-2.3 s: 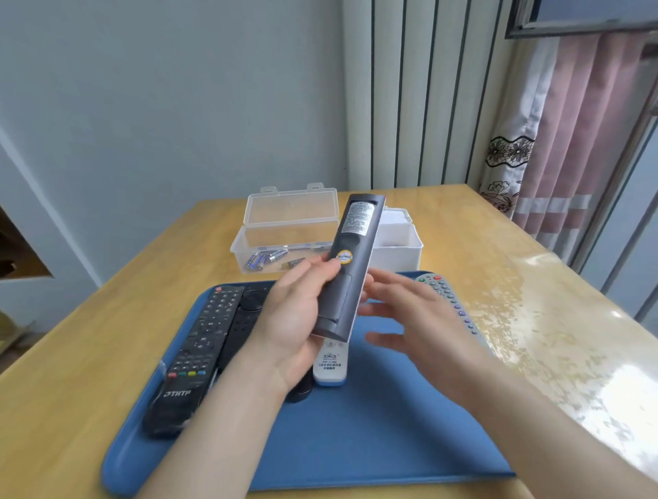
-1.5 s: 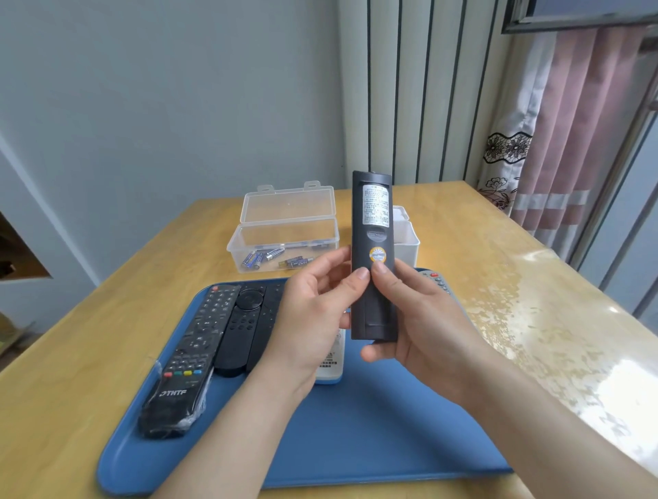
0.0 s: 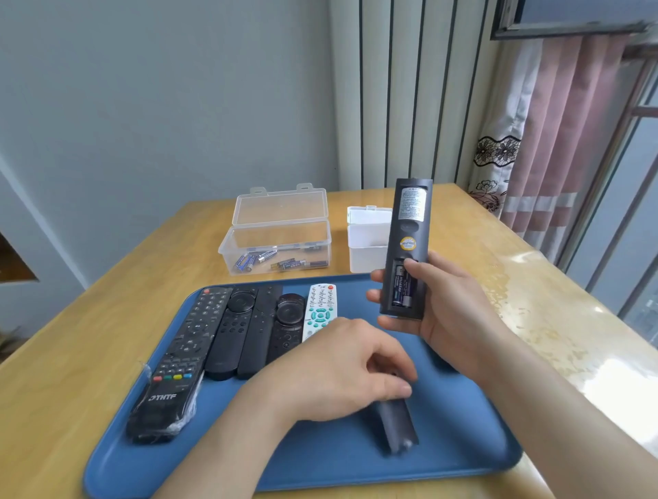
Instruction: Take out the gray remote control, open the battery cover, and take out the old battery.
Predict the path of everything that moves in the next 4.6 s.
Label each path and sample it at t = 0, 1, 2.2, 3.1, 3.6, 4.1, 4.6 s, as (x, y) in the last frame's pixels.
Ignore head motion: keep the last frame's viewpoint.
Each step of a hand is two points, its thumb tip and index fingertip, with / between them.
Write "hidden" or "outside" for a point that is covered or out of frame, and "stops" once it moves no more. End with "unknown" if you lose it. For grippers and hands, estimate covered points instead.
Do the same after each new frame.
gray remote control with white button face: (407, 248) (375, 253) (374, 268) (369, 269) (370, 269) (380, 267) (384, 327)
dark gray battery cover: (396, 422) (410, 427) stops
purple battery: (399, 285) (375, 300) hidden hidden hidden hidden hidden
purple battery: (408, 287) (385, 299) (386, 303) (380, 306) (355, 292) (332, 280) hidden
left hand: (412, 382)/(418, 376) (372, 311)/(369, 282) (343, 277)/(344, 269) (384, 320)/(382, 305) (365, 299)/(386, 292) (334, 274)/(347, 254) (349, 285)/(351, 300)
right hand: (405, 262)/(387, 254) (388, 248)/(353, 275) (397, 249)/(350, 279) (389, 245)/(348, 292) (390, 246)/(350, 292) (385, 269)/(369, 272) (388, 312)/(403, 324)

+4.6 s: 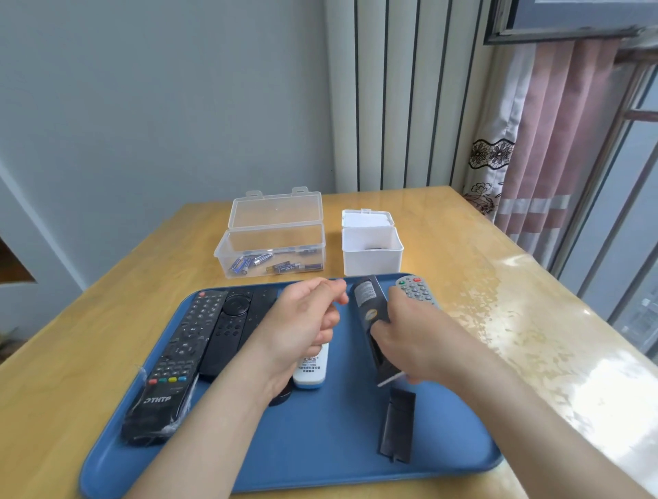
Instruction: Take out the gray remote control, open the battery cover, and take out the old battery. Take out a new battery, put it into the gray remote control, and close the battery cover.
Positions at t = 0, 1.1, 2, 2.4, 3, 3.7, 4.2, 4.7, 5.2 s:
gray remote control with white button face: (376, 329) (377, 334) (377, 334) (377, 334) (377, 334) (377, 334) (377, 337) (402, 261) (388, 272)
black and gold battery: hidden hidden (307, 246) (298, 231) (284, 205) (335, 266) (321, 270) (354, 270) (354, 279)
black and gold battery: hidden hidden (306, 243) (299, 229) (286, 204) (332, 269) (318, 276) (311, 309) (314, 279)
left hand: (340, 289)/(342, 304) (320, 210)/(347, 201) (275, 253)/(279, 252) (277, 268)/(276, 259) (284, 214)/(281, 208) (342, 265)/(340, 257) (316, 259)/(326, 266) (339, 266)/(347, 261) (353, 271)/(356, 254)
right hand: (378, 315)/(393, 327) (385, 209)/(368, 209) (311, 212)/(301, 224) (311, 233)/(307, 233) (288, 212)/(294, 219) (347, 267)/(357, 288) (343, 339)/(373, 312) (372, 274)/(375, 260) (357, 290)/(355, 268)

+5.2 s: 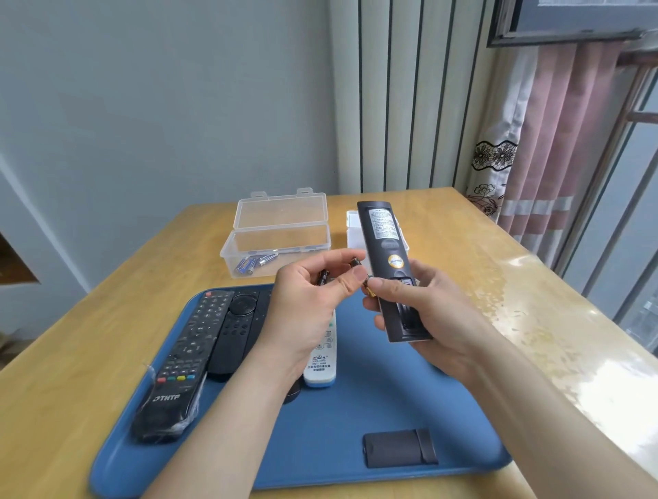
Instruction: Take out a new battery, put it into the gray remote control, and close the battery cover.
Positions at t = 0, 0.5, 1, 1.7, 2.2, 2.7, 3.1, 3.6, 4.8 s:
gray remote control with white button face: (396, 272) (390, 273) (397, 270) (397, 261) (386, 263) (399, 271) (390, 267) (381, 272) (406, 272)
black and gold battery: (363, 278) (365, 279) (377, 287) (394, 299) (392, 301) (403, 296) (396, 301) (390, 309) (411, 301)
black and gold battery: (323, 278) (328, 276) hidden hidden (341, 288) (338, 273) (352, 274) (364, 283) (403, 299)
left hand: (362, 270)/(364, 253) (369, 269)/(369, 254) (416, 303)/(403, 297) (401, 317)/(405, 277) (396, 303)/(374, 269) (350, 277)/(345, 262) (342, 273)/(370, 258) (375, 290)/(373, 264) (399, 298)/(403, 280)
right hand: (367, 288)/(364, 268) (398, 246)/(365, 261) (413, 246)/(374, 263) (412, 240)/(374, 250) (371, 280)/(354, 263) (379, 284)/(365, 265) (387, 284)/(365, 262) (383, 274)/(363, 271) (393, 274)/(382, 269)

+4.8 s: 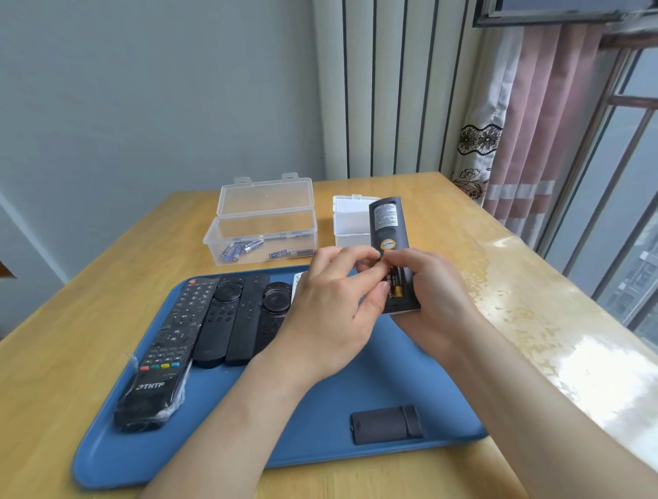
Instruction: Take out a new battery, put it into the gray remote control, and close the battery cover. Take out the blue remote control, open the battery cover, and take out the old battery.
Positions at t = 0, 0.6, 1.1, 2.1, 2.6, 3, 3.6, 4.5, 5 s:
gray remote control with white button face: (393, 255) (386, 251) (391, 256) (403, 251) (407, 245) (398, 243) (389, 248) (337, 267) (367, 313)
dark gray battery cover: (386, 424) (386, 424) (364, 396) (353, 265) (397, 280) (391, 281) (384, 282) hidden hidden
black and gold battery: (397, 282) (397, 285) (402, 284) (411, 281) (413, 279) hidden hidden hidden hidden
left hand: (384, 279)/(389, 262) (416, 425)/(402, 383) (395, 396)/(396, 374) (353, 282)/(354, 251) (415, 312)/(400, 267) (407, 313)/(389, 276) (400, 307)/(384, 268) (334, 257)/(347, 257) (367, 297)/(363, 285)
right hand: (379, 256)/(367, 251) (377, 274)/(369, 253) (384, 257)/(369, 252) (378, 250)/(377, 240) (419, 222)/(387, 237) (411, 223)/(377, 237) (403, 224)/(368, 236) (331, 287)/(332, 232) (410, 309)/(414, 297)

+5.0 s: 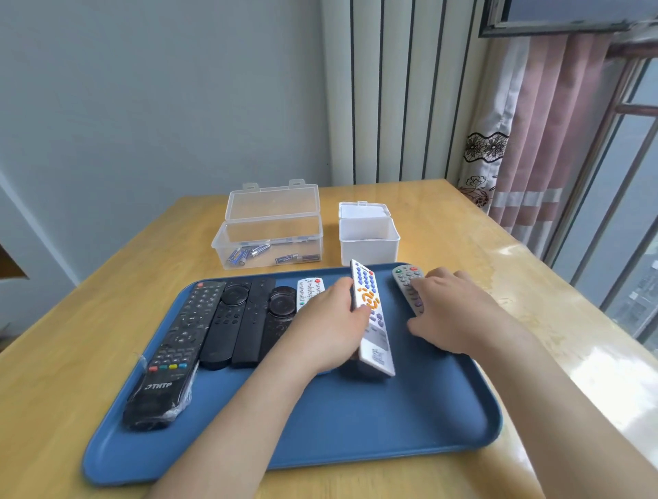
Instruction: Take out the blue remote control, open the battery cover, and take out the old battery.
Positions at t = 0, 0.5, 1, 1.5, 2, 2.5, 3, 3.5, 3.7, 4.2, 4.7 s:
gray remote control with white button face: (371, 318) (388, 312) (391, 312) (379, 291) stops
blue remote control with white button face: (309, 294) (309, 294) (316, 308) (318, 311) (338, 290) (361, 347) (364, 366) (373, 367) stops
blue battery cover: hidden hidden hidden hidden (339, 318) (354, 378) (357, 387) (346, 358) stops
blue and silver battery: hidden hidden hidden hidden hidden hidden hidden (281, 253) (282, 248) (284, 236) (262, 210)
blue and silver battery: hidden hidden hidden hidden hidden hidden hidden (298, 251) (302, 241) (313, 218) (323, 195)
left hand: (372, 302)/(367, 291) (380, 314)/(379, 312) (340, 325)/(313, 292) (322, 308)/(312, 301) (325, 292)/(333, 251) (343, 332)/(345, 326) (342, 342)/(362, 342) (279, 217)/(293, 222) (295, 252)/(294, 255) (294, 249)/(291, 256) (271, 197)/(278, 198)
right hand: (414, 315)/(418, 303) (371, 293)/(357, 291) (386, 302)/(370, 293) (353, 304)/(332, 276) (325, 302)/(316, 292) (341, 346)/(364, 345) (349, 355)/(376, 357) (305, 230)/(297, 210) (308, 249)/(306, 245) (291, 254)/(304, 254) (312, 180)/(306, 187)

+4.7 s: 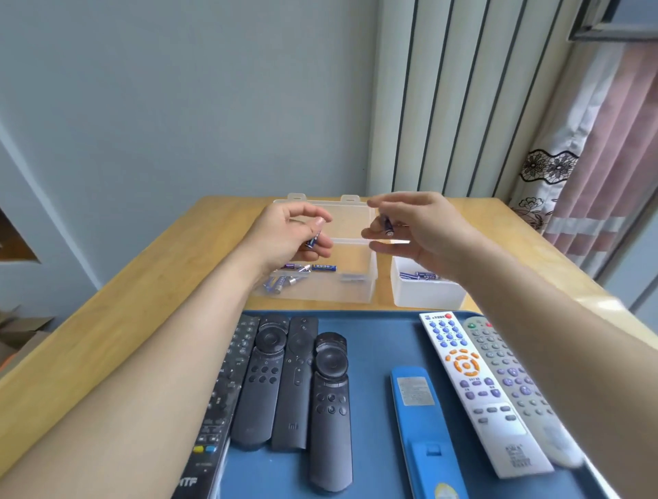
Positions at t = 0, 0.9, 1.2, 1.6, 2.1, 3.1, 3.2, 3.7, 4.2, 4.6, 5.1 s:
blue remote control with white button face: (428, 440) (396, 405) (412, 346) (439, 328) (439, 333) (461, 317) (460, 318) (442, 318) (411, 295) (405, 292) (420, 290)
blue battery cover: (441, 477) (441, 477) (451, 435) (506, 423) (516, 442) outside outside stops
blue and silver battery: (314, 240) hidden hidden hidden (451, 372) (431, 465) (430, 469) hidden hidden hidden hidden
blue and silver battery: (388, 225) hidden hidden hidden hidden hidden hidden hidden (490, 396) (490, 399) (491, 402)
red and black battery: hidden hidden hidden hidden hidden (487, 368) (486, 369) (474, 383) (437, 364) (433, 362) (454, 362)
left hand: (322, 221)/(330, 223) (455, 397)/(414, 340) (441, 322)/(404, 286) (482, 390)/(477, 369) (479, 385)/(463, 363) (464, 487)/(463, 482) outside/(460, 486) (442, 338)/(451, 354) (427, 332)/(445, 337) (424, 339)/(438, 334) (427, 336)/(448, 346)
right hand: (376, 206)/(365, 212) (444, 362)/(468, 406) (441, 358)/(407, 374) (476, 339)/(435, 349) (480, 333)/(457, 377) (508, 315)/(460, 331) (504, 313)/(458, 332) (493, 324)/(448, 348) (462, 352)/(425, 338) (444, 375)/(413, 355) (450, 358)/(427, 351)

